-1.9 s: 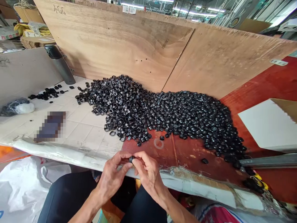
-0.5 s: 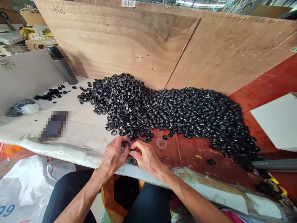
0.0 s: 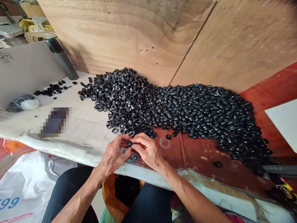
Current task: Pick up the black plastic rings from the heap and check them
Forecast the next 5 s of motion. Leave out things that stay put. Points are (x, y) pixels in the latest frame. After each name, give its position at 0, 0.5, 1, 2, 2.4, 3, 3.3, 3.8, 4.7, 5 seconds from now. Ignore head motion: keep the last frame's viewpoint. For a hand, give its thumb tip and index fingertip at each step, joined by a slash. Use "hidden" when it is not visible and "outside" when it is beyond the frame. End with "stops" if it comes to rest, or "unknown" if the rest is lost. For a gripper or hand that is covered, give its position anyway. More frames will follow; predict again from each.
left hand: (130, 148)/(129, 140) (131, 147)/(132, 143) (131, 148)/(133, 144) (131, 147)/(131, 144) (130, 148)/(130, 143) (130, 147)/(130, 143) (130, 148)/(131, 143) (131, 147)/(130, 144) (132, 149)/(135, 146) (131, 148)/(132, 143)
right hand: (135, 145)/(130, 144) (134, 143)/(133, 138) (134, 144)/(134, 150) (132, 144)/(134, 146) (135, 143)/(136, 150) (134, 145)/(131, 142) (131, 145)/(133, 147) (133, 145)/(132, 145) (133, 142)/(136, 147) (135, 142)/(135, 147)

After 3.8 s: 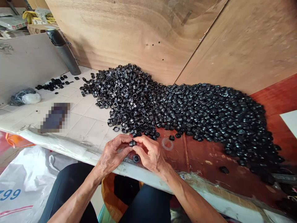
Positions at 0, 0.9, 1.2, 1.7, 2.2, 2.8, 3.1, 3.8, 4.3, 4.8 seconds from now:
black plastic ring cap: (132, 143) (133, 146) (133, 145) (132, 143) (131, 142) (133, 145) (133, 148) (140, 161) stops
left hand: (132, 147)/(132, 143) (134, 149)/(136, 146) (132, 148)/(133, 143) (131, 147)/(132, 142) (130, 146)/(130, 141) (130, 148)/(137, 144) (130, 151)/(135, 146) (138, 146)/(139, 136) (140, 143)/(143, 137) (140, 144)/(142, 141)

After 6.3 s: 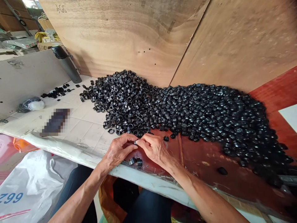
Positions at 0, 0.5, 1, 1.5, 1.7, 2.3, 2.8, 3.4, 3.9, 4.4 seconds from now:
black plastic ring cap: (135, 142) (135, 141) (135, 140) (136, 141) (136, 141) (146, 156) stops
left hand: (136, 146)/(137, 142) (136, 145)/(136, 140) (135, 143)/(135, 140) (138, 145)/(136, 141) (137, 144)/(136, 141) (136, 140)/(137, 134) (134, 140)/(136, 139) (133, 141)/(136, 142) (135, 143)/(135, 139) (134, 143)/(135, 139)
right hand: (138, 140)/(143, 148) (139, 139)/(144, 150) (140, 142)/(140, 145) (140, 141)/(140, 143) (140, 143)/(139, 144) (144, 138)/(143, 135) (146, 140)/(143, 137) (138, 141)/(133, 138) (139, 140)/(137, 139) (139, 139)/(137, 141)

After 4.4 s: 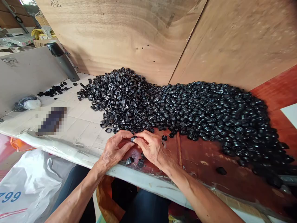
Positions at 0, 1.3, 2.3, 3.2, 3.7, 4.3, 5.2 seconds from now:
black plastic ring cap: (132, 139) (133, 140) (133, 140) (133, 140) (134, 140) (135, 138) (139, 158)
right hand: (136, 138)/(134, 141) (137, 138)/(136, 138) (138, 139)/(136, 140) (138, 140)/(137, 141) (137, 141)/(137, 143) (137, 139)/(137, 141) (146, 140)/(144, 142)

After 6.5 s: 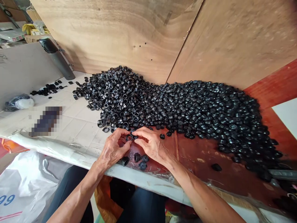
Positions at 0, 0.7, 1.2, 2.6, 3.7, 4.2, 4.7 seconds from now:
left hand: (128, 141)/(129, 136) (128, 142)/(129, 135) (130, 141)/(130, 136) (132, 143)/(134, 140) (132, 142)/(132, 138) stops
right hand: (137, 139)/(132, 136) (137, 139)/(133, 138) (137, 137)/(134, 135) (134, 136)/(137, 146) (135, 136)/(137, 145) (134, 138)/(136, 143) (137, 136)/(138, 142)

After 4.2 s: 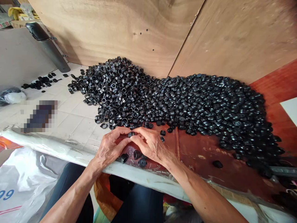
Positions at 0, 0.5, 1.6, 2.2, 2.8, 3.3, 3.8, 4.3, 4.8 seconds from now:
right hand: (134, 134)/(135, 140) (136, 132)/(138, 139) (135, 135)/(133, 134) (135, 137)/(135, 138) (135, 137)/(132, 137) (135, 140)/(136, 142) (136, 140)/(139, 144) stops

